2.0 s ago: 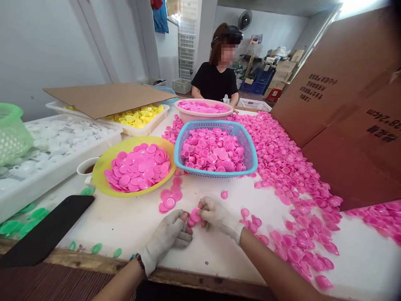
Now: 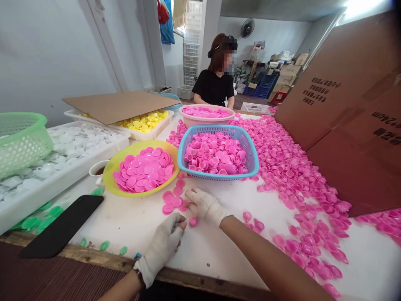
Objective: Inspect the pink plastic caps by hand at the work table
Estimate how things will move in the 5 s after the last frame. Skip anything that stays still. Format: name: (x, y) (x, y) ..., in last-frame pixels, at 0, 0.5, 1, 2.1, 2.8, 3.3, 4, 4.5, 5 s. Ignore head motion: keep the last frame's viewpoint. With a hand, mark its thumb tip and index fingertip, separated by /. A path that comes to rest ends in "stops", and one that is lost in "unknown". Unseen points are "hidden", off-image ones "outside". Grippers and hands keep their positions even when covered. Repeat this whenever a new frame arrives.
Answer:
pink plastic disc: (184, 206) (196, 214) (193, 229) hidden hidden hidden hidden hidden hidden
pink plastic disc: (177, 201) (177, 201) (177, 201) (177, 201) (198, 219) (197, 225) hidden hidden hidden
pink plastic disc: (178, 191) (178, 191) (178, 191) (178, 191) (178, 191) (178, 191) (178, 191) (180, 190) (217, 191)
left hand: (185, 224)/(186, 225) (189, 220)/(187, 228) (198, 221)/(190, 229) (250, 254)/(248, 228) (191, 224)/(190, 225) (202, 222)/(194, 225) (232, 233)/(235, 219) (216, 251)/(221, 228) (239, 237)/(243, 218)
right hand: (189, 205)/(186, 202) (197, 214)/(193, 217) (193, 228)/(193, 225) (210, 194)/(205, 193) (198, 213)/(197, 213) (197, 225)/(195, 225) (229, 179)/(230, 166) (180, 193)/(178, 189) (219, 191)/(215, 187)

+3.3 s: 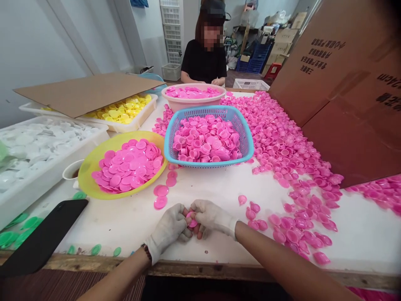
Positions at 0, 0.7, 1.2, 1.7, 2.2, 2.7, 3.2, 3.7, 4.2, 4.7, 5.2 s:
pink plastic disc: (170, 181) (170, 181) (171, 184) (210, 182) (219, 204) (210, 215) (211, 215) hidden hidden hidden hidden
pink plastic disc: (172, 175) (172, 175) (172, 175) (172, 175) (172, 175) (172, 175) (172, 175) (180, 184) (190, 194) (208, 218) (208, 217)
left hand: (197, 216)/(188, 219) (228, 223)/(231, 208) (213, 242)/(216, 219) (236, 224)/(239, 206) (205, 216)/(210, 208) (215, 213)/(207, 215) (212, 218)/(208, 214) (180, 187)/(182, 181) (189, 190)/(192, 187) (209, 209)/(205, 213) (212, 211)/(204, 213)
right hand: (192, 218)/(190, 218) (221, 170)/(221, 155) (171, 187)/(169, 184) (212, 182)/(207, 178) (220, 203)/(219, 202) (209, 215)/(209, 214) (209, 214)/(208, 214) (239, 173)/(234, 160) (231, 207)/(227, 208) (209, 212)/(209, 211) (207, 213)/(206, 212)

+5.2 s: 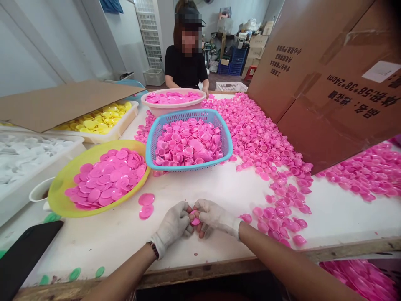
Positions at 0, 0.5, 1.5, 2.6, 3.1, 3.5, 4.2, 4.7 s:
pink plastic disc: hidden hidden (170, 204) (202, 222) (207, 163) hidden hidden hidden
pink plastic disc: (147, 199) (147, 199) (147, 199) (147, 199) (147, 199) (147, 199) (177, 228) (185, 231)
left hand: (197, 213)/(191, 216) (200, 225)/(192, 216) (168, 204)/(168, 206) (203, 223)/(198, 221) (207, 223)/(205, 222) (232, 252)/(229, 228) (174, 228)/(173, 221) (180, 232)/(179, 226)
right hand: (194, 215)/(193, 215) (192, 217)/(192, 219) (217, 220)/(212, 222) (202, 218)/(200, 219) (217, 175)/(212, 166) (180, 197)/(175, 197) (182, 226)/(172, 232) (190, 230)/(185, 233)

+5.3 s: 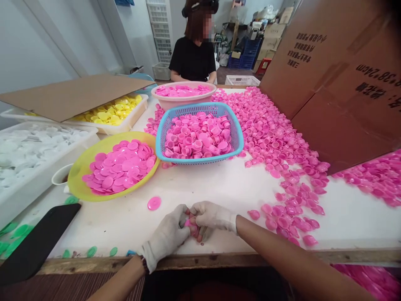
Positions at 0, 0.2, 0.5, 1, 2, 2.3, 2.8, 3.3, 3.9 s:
pink plastic disc: (154, 203) (154, 203) (154, 203) (152, 207) (177, 204) (177, 204) (177, 204) (174, 204) (191, 214)
small pink plastic cap: hidden hidden (251, 231) (225, 230) (186, 228) (184, 226) hidden hidden hidden
left hand: (192, 227)/(192, 219) (193, 227)/(191, 217) (217, 230)/(218, 220) (204, 263)/(207, 232) (189, 221)/(182, 222) (188, 231)/(184, 223) (198, 223)/(198, 217) (237, 256)/(236, 230) (192, 218)/(188, 213)
right hand: (192, 226)/(191, 223) (195, 223)/(191, 223) (228, 161)/(224, 155) (159, 207)/(157, 204) (186, 225)/(184, 223) (185, 227)/(184, 227) (205, 171)/(201, 163) (178, 200)/(174, 199) (202, 219)/(192, 220)

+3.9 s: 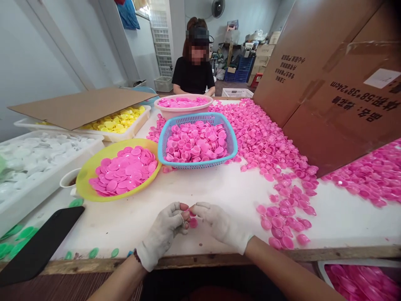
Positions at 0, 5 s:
blue plastic basket: (197, 141) (182, 139)
left hand: (191, 214)/(187, 211) (198, 184)/(198, 174)
right hand: (201, 217)/(191, 218) (230, 136)/(227, 135)

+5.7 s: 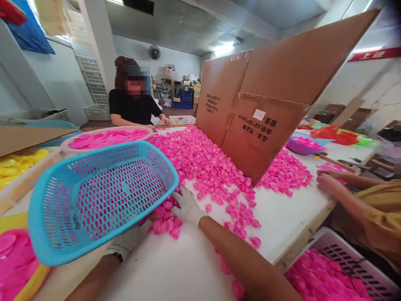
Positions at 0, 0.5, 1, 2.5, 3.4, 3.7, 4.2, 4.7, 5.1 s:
blue plastic basket: (116, 206) (123, 217) (128, 194) stops
bunch of pink plastic caps: (165, 217) (176, 292) outside outside outside outside outside outside outside
right hand: (172, 208)/(171, 193) (188, 250)/(182, 232) (166, 292)/(159, 263) outside outside outside outside outside outside

